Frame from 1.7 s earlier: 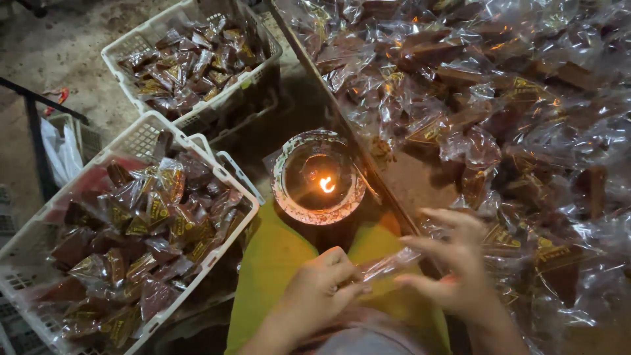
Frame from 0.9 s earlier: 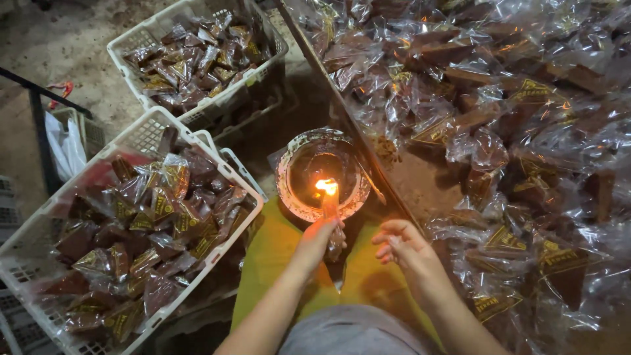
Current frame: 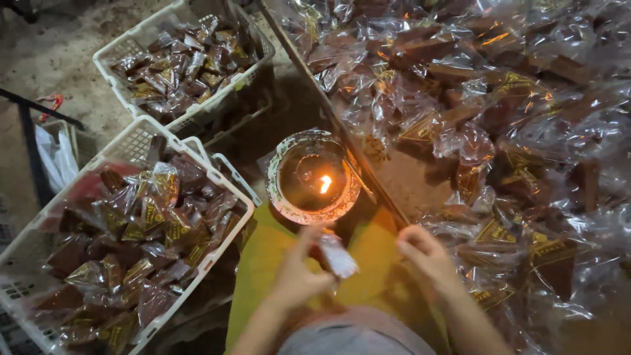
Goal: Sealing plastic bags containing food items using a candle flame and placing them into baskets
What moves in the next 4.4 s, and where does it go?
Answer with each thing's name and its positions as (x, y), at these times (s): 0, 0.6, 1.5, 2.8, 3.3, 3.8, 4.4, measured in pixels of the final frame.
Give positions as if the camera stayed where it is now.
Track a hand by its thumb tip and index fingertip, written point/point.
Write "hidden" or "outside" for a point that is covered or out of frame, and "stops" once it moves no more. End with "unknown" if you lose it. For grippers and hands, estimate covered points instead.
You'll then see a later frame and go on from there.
brown triangular food packet in clear plastic: (333, 255) (157, 266) stops
brown triangular food packet in clear plastic: hidden (439, 227) (368, 271) (327, 263) (327, 213) (336, 257) hidden
left hand: (335, 269)/(325, 226) (302, 250)/(309, 233) (354, 253)/(354, 259) (326, 241)/(329, 245) (343, 257)/(311, 227) (323, 263)/(330, 229) (190, 254)/(172, 243)
right hand: (397, 246)/(402, 247) (437, 245)/(444, 217) (419, 224)/(426, 216) (336, 255)/(332, 245) (330, 217)/(329, 206) (344, 256)/(352, 249) (462, 223)/(466, 203)

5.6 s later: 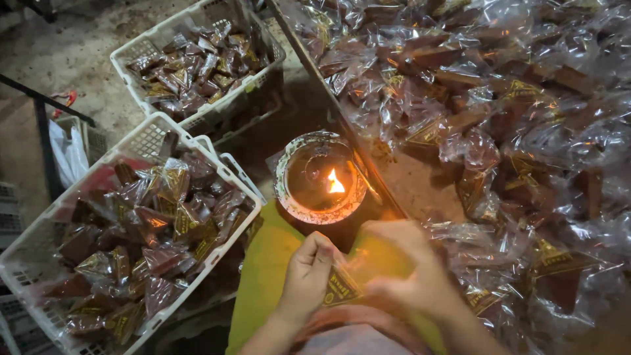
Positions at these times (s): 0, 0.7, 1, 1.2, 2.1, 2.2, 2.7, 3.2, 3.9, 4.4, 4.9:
brown triangular food packet in clear plastic: (345, 279) (352, 272) (348, 262) (341, 228) (325, 243) (251, 232) (164, 213) stops
brown triangular food packet in clear plastic: hidden hidden hidden hidden hidden hidden (449, 210) (388, 282) (378, 296) (367, 264) (355, 268)
left hand: (326, 244)/(332, 261) (342, 269)/(352, 259) (366, 275)/(367, 266) (357, 249)/(357, 241) (315, 248)/(314, 230) (271, 234)/(240, 217) (307, 246)/(295, 216) (383, 289)/(368, 289) (366, 286)/(360, 292) (361, 287)/(352, 263) (366, 265)/(355, 248)
right hand: (370, 276)/(370, 240) (370, 280)/(370, 291) (346, 260)/(342, 259) (341, 218)/(347, 230) (383, 214)/(371, 232) (418, 199)/(411, 205) (460, 229)/(454, 224) (464, 232)/(470, 237) (399, 305)/(389, 294) (402, 258)/(390, 246) (363, 267)/(362, 268)

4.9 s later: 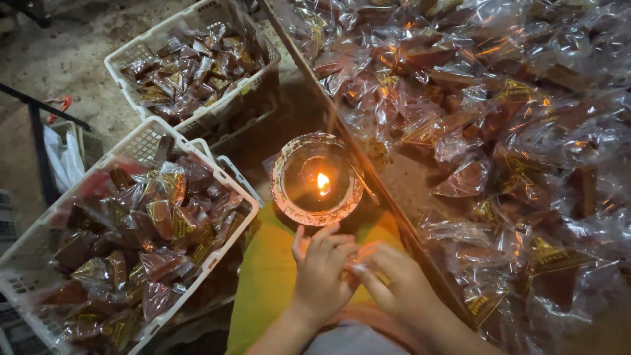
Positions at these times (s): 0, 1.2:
brown triangular food packet in clear plastic: (352, 268) (313, 242)
left hand: (364, 265)/(352, 248) (309, 253)/(308, 222)
right hand: (359, 267)/(360, 269) (392, 202)/(391, 200)

